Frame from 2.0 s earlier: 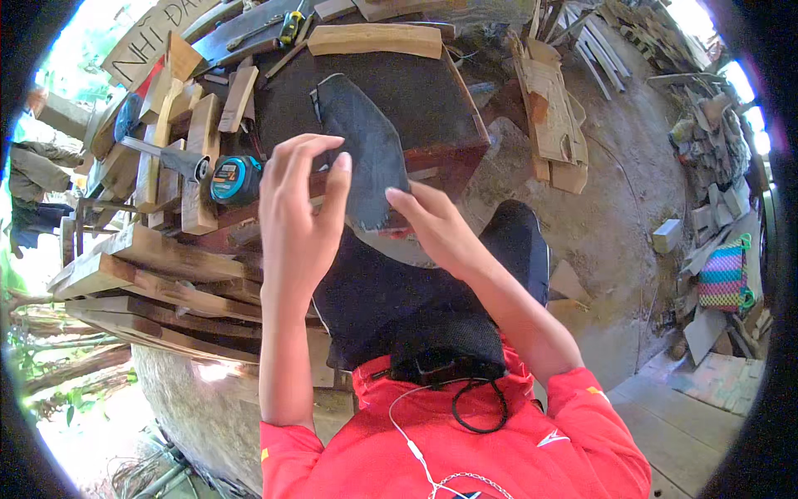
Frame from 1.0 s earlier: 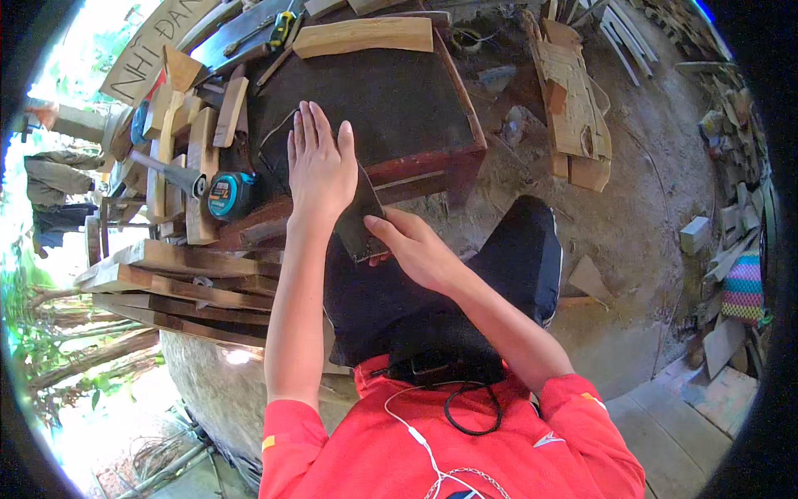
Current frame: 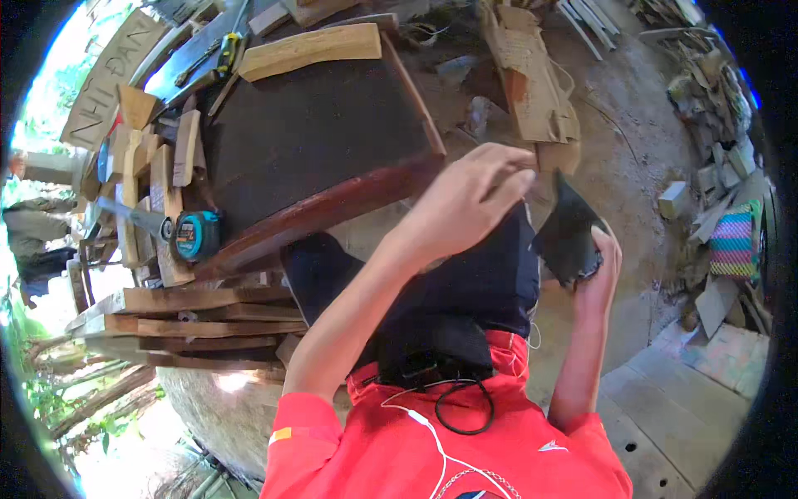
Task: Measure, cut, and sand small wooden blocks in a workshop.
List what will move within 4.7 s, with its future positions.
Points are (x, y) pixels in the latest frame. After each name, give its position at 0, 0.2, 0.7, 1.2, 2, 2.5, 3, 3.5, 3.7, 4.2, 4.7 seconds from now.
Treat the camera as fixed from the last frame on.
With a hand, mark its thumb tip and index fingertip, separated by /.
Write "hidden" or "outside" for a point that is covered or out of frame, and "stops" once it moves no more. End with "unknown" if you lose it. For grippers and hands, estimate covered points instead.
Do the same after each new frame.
torn black sandpaper sheet: (567, 233) (589, 246) (541, 248) (456, 226) (306, 105) stops
left hand: (530, 180)/(525, 152) (477, 181)/(480, 166) (474, 209)/(483, 208) (378, 203)/(379, 211) (237, 293)/(233, 280) (247, 329)/(243, 316) (229, 376)/(228, 363) (260, 344)/(263, 329) (290, 292)/(294, 280) (289, 213)/(294, 200) (336, 269)/(347, 257)
right hand: (592, 230)/(583, 214) (639, 228)/(622, 202) (628, 233)/(618, 229) (542, 228)/(541, 212) (554, 243)/(554, 234) (543, 240)/(541, 228) (468, 229)/(464, 215) (472, 240)/(466, 231) (451, 233)/(446, 224) (381, 250)/(386, 242) (404, 284)/(403, 273)

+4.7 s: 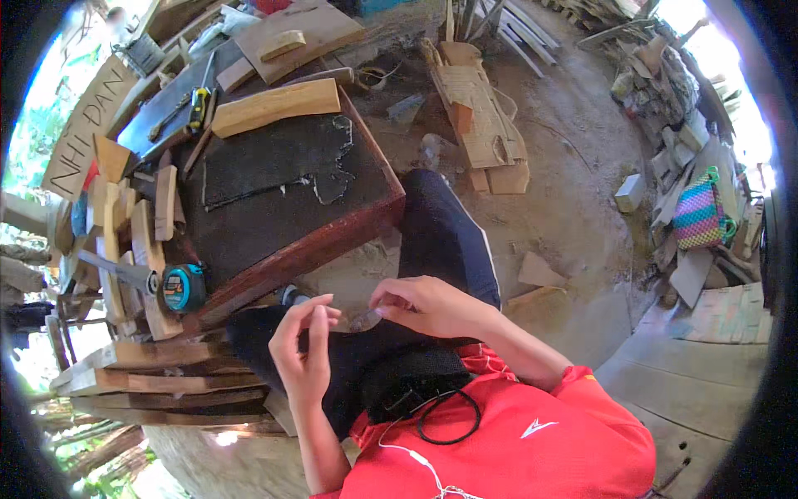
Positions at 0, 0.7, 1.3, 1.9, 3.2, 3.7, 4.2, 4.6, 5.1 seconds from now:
torn black sandpaper sheet: (277, 160) (277, 160) (277, 160) (277, 160) (277, 160) (277, 160) (278, 157) (275, 156) (232, 81)
small wedge-shaped wooden block: (463, 119) (463, 119) (463, 119) (406, 109) (270, 225) stops
left hand: (320, 308)/(329, 296) (351, 282)/(356, 276) (476, 245)/(472, 236) (416, 262)/(416, 247) (224, 198)/(218, 189) (231, 156)/(213, 142) (221, 165)/(212, 157) (190, 177)/(184, 167) (142, 103)/(136, 100)
right hand: (384, 316)/(381, 307) (391, 277)/(387, 270) (457, 119)/(490, 107) (401, 137)/(416, 91) (328, 176)/(325, 147) (337, 129)/(354, 112) (339, 128)/(347, 114) (349, 115)/(348, 99) (288, 28)/(297, 13)

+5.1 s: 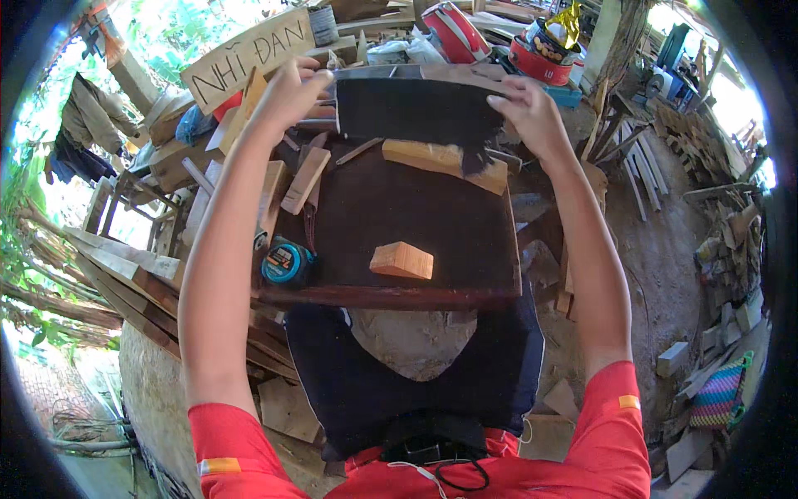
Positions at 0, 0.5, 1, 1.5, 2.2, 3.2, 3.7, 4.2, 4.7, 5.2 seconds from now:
small wedge-shaped wooden block: (401, 261) (401, 261) (401, 261) (417, 252) (452, 215) (581, 238) (599, 275) (601, 310) (597, 316) (581, 321)
left hand: (340, 81)/(330, 72) (374, 136)/(365, 122) (383, 219)/(387, 215) (372, 223)/(381, 216) (375, 223)/(384, 218) (498, 312)/(483, 270) (501, 339)/(506, 303) (540, 333)/(552, 319) (537, 335)/(546, 323) (541, 327)/(549, 308)
right hand: (494, 102)/(501, 89) (480, 202)/(486, 183) (414, 280)/(429, 238) (425, 262)/(427, 228) (470, 237)/(480, 192) (579, 254)/(599, 238) (599, 291)/(615, 279) (599, 321)/(613, 314) (595, 329)/(607, 324) (579, 333)/(596, 325)

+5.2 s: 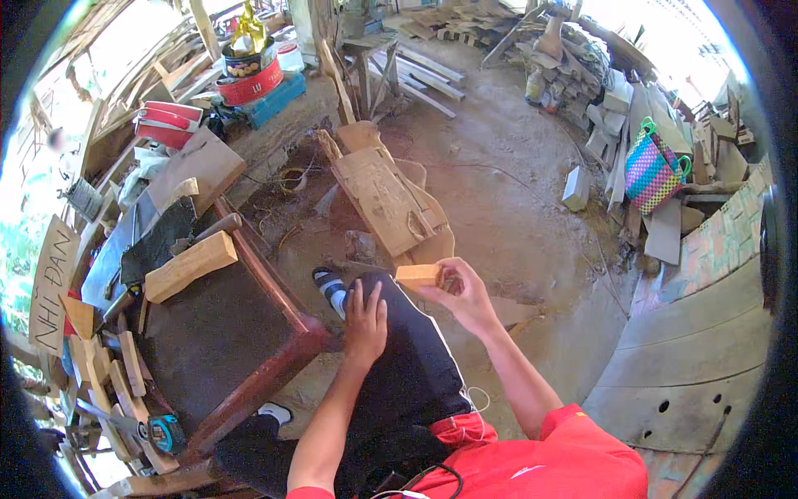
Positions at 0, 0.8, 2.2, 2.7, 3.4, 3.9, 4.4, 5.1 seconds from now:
small wedge-shaped wooden block: (419, 277) (377, 298) (328, 343) (318, 367) (375, 334) (384, 324) (343, 349) (302, 363)
left hand: (393, 310)/(387, 288) (375, 398)/(354, 378) (263, 463)/(245, 451) (323, 476)/(315, 457) (413, 399)/(415, 364) (395, 319)/(379, 301) (389, 291)/(373, 274) (382, 356)/(377, 350)
right hand: (425, 290)/(438, 267) (395, 297)/(402, 270) (353, 332)/(357, 296) (345, 351)/(349, 311) (399, 322)/(413, 283) (406, 318)/(418, 285) (373, 343)/(379, 305) (337, 348)/(336, 315)

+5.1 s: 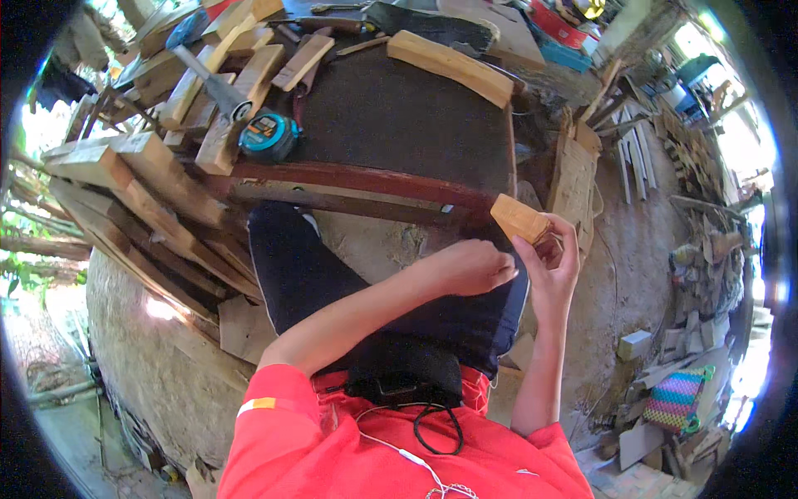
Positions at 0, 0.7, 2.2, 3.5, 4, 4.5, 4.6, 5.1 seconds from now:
small wedge-shaped wooden block: (520, 220) (396, 138) stops
large knife with dark wooden handle: (505, 77) (505, 77) (500, 74) (496, 80) (489, 81) (503, 89) (502, 89) (494, 85)
left hand: (500, 281)/(493, 273) (334, 225)/(344, 218) (402, 100)/(394, 100) (367, 84)/(350, 45) (525, 139)/(476, 65) (537, 105)/(498, 85) (536, 103)/(496, 87) (533, 98)/(491, 84)
right hand: (520, 239)/(542, 220) (456, 162)/(474, 134) (527, 98)/(524, 76) (600, 82)/(598, 58) (613, 71)/(611, 35) (616, 64)/(616, 31) (617, 61)/(619, 29) (597, 43)/(606, 12)

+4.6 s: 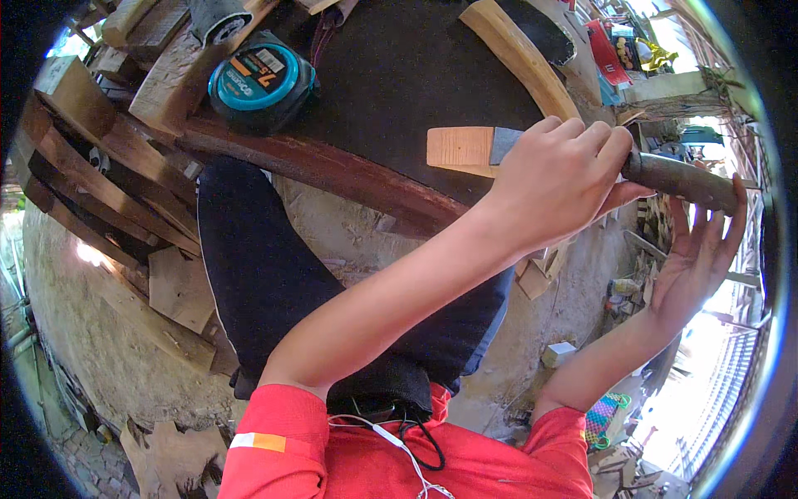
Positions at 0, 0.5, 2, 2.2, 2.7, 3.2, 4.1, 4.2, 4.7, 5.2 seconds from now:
large knife with dark wooden handle: (620, 165) (620, 159) (617, 163) (616, 156) (613, 138) (612, 159) (607, 164) (607, 161) stops
left hand: (638, 197)/(610, 153) (640, 191)/(608, 148) (638, 197)/(608, 150) (642, 194)/(608, 148) (636, 174)/(607, 132) (634, 193)/(608, 151) (614, 188)/(598, 159) (617, 190)/(599, 156) (625, 187)/(605, 145) (626, 186)/(595, 154)
right hand: (720, 213)/(729, 177) (723, 198)/(735, 165) (737, 181)/(726, 180) (728, 158)/(723, 179) (718, 126)/(719, 158) (719, 155)/(717, 181) (709, 171)/(704, 190) (711, 170)/(706, 188) (678, 159)/(669, 130) (536, 96)/(553, 70)

